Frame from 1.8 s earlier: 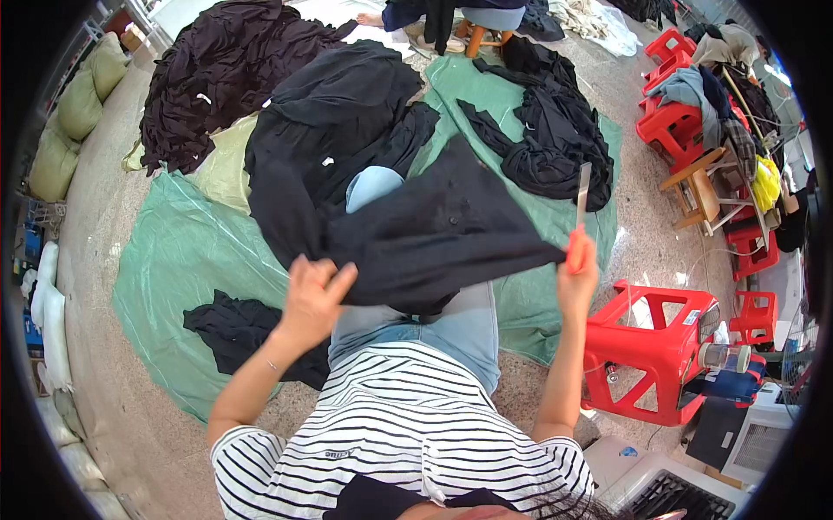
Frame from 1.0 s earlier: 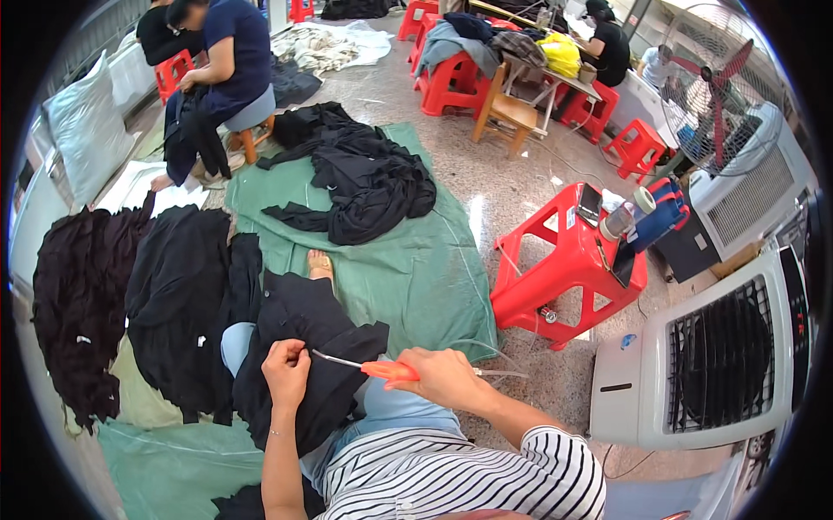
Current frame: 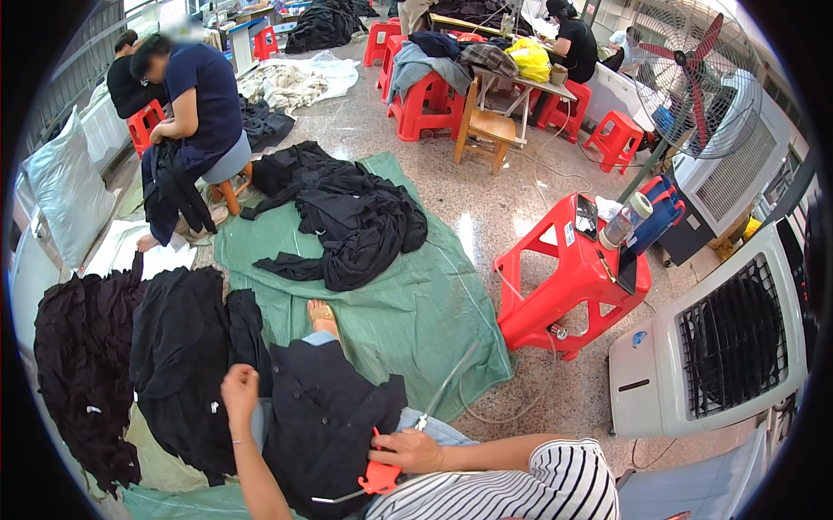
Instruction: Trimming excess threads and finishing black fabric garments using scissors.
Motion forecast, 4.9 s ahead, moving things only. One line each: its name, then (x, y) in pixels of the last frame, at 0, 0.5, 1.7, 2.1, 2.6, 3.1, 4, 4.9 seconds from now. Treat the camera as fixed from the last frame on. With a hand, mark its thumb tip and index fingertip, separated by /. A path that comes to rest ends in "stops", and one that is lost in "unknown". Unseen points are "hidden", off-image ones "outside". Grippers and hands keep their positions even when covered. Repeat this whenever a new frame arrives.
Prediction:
left hand: (253, 376)/(249, 370) (277, 385)/(272, 369) (279, 387)/(273, 370) (279, 385)/(273, 369) (280, 386)/(273, 370) (279, 385)/(272, 370) (279, 385)/(273, 370) (272, 375)/(265, 363)

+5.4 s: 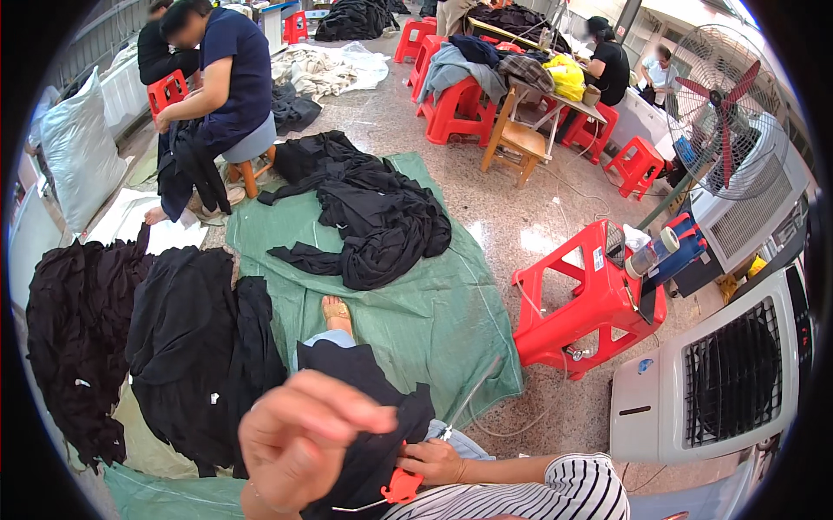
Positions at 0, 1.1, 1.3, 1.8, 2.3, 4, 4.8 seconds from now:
black buttoned garment: (371, 390) (351, 420) stops
left hand: (307, 451)/(332, 431) (298, 379)/(298, 375) (300, 375)/(301, 368) stops

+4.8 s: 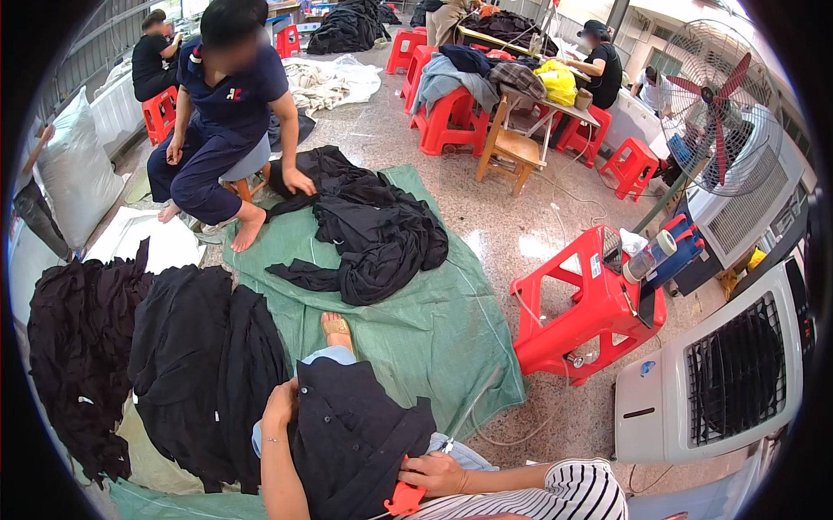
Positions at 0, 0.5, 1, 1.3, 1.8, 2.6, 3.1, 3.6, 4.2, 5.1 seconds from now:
orange-handled trimming tool: (404, 499) (404, 499) (404, 499) (405, 498) (403, 498) (404, 497) (404, 499) (413, 492) (448, 429) (441, 431)
black buttoned garment: (354, 434) (354, 435) (352, 435) (356, 434) (355, 434) (356, 434) (356, 435) (352, 435) (367, 449) (368, 453)
left hand: (301, 395)/(302, 386) (299, 393)/(301, 385) (295, 394)/(298, 386) (301, 393)/(303, 384) (300, 392)/(301, 383) (301, 391)/(302, 381) (298, 393)/(299, 381) (277, 372)/(277, 368) (342, 410)/(336, 400) (348, 409)/(338, 406)
right hand: (410, 484)/(399, 475) (410, 485)/(399, 474) (409, 485)/(398, 475) (411, 484)/(399, 473) (410, 484)/(399, 474) (411, 483)/(399, 473) (411, 485)/(398, 475) (417, 476)/(406, 468) (448, 446)/(456, 420) (437, 444)/(454, 427)

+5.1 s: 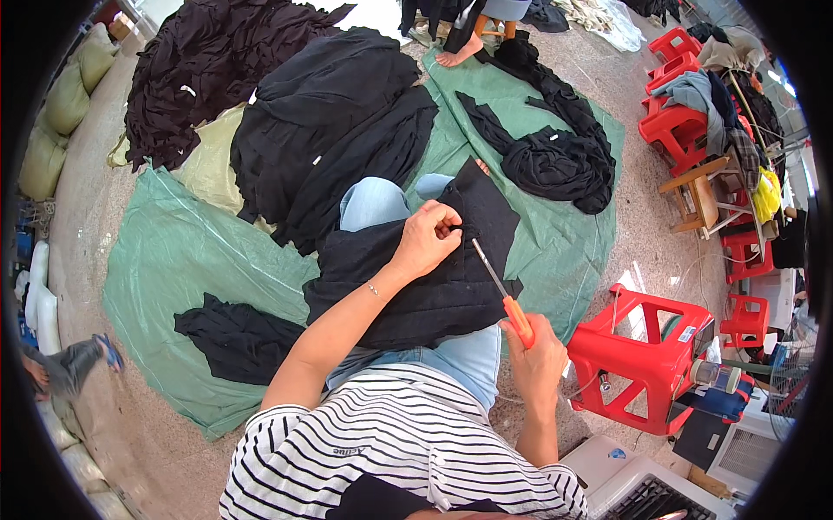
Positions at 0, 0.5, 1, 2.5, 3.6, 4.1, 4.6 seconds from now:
orange-handled trimming tool: (515, 316) (530, 321) (514, 370) (549, 347) (573, 301) (574, 274) (557, 275)
black buttoned garment: (427, 283) (426, 284) (428, 261) (427, 264) (168, 321) (165, 398) (240, 354)
left hand: (457, 233)/(453, 223) (440, 223)/(444, 216) (452, 301)/(449, 283) (446, 177)/(428, 178) (27, 264)/(35, 251) (113, 356)/(131, 371) (373, 328)/(350, 288)
right hand: (503, 323)/(525, 324) (517, 330)/(534, 329) (502, 379)/(519, 378) (539, 351)/(550, 355) (560, 303)/(571, 290) (557, 278)/(570, 270) (544, 281)/(551, 278)

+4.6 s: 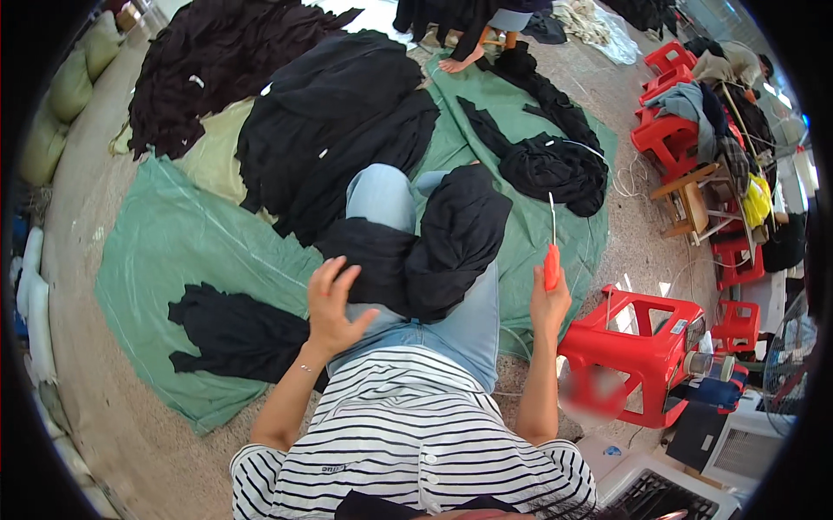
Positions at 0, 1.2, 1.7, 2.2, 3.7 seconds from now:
orange-handled trimming tool: (552, 263) (614, 234) (544, 278) (515, 307) (511, 325)
black buttoned garment: (423, 253) (426, 235) (426, 251) (425, 243) (418, 247)
left hand: (376, 309)/(356, 268) (301, 295)/(316, 277) (394, 250)/(395, 220) (439, 279)/(441, 269) (453, 270)/(452, 263)
right hand: (540, 268)/(547, 267) (586, 236)/(601, 222) (535, 282)/(552, 260) (500, 318)/(522, 290) (499, 334)/(521, 339)

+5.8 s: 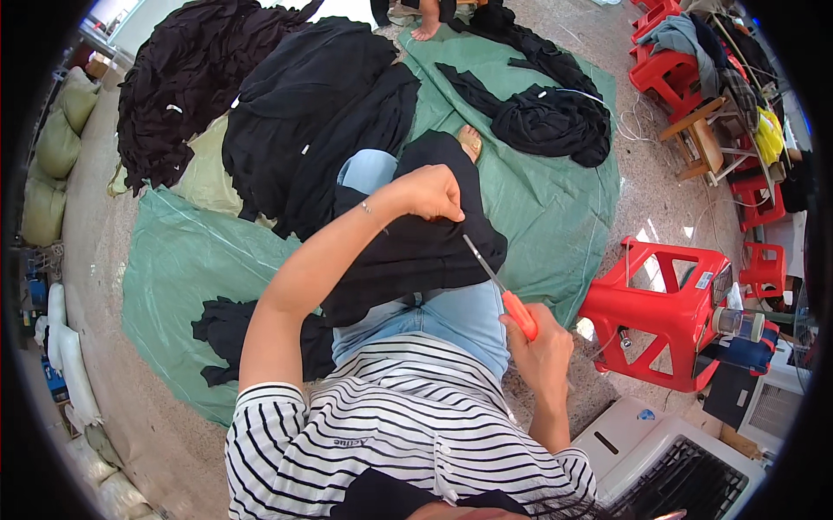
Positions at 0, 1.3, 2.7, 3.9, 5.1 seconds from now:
orange-handled trimming tool: (515, 309) (565, 311) (588, 268) (537, 235) hidden
black buttoned garment: (419, 244) (431, 234) (361, 252) (250, 329) (254, 242)
bunch of black garments: (362, 133) (362, 133) (362, 133) (362, 133) (375, 152)
left hand: (458, 219)/(448, 216) (458, 128)/(431, 95) (505, 267)/(503, 246) (326, 347)/(317, 334) (390, 115)/(372, 95)
right hand: (505, 316)/(523, 313) (551, 313)/(560, 318) (570, 267)/(586, 256) (528, 239)/(539, 224) (519, 245)/(530, 235)

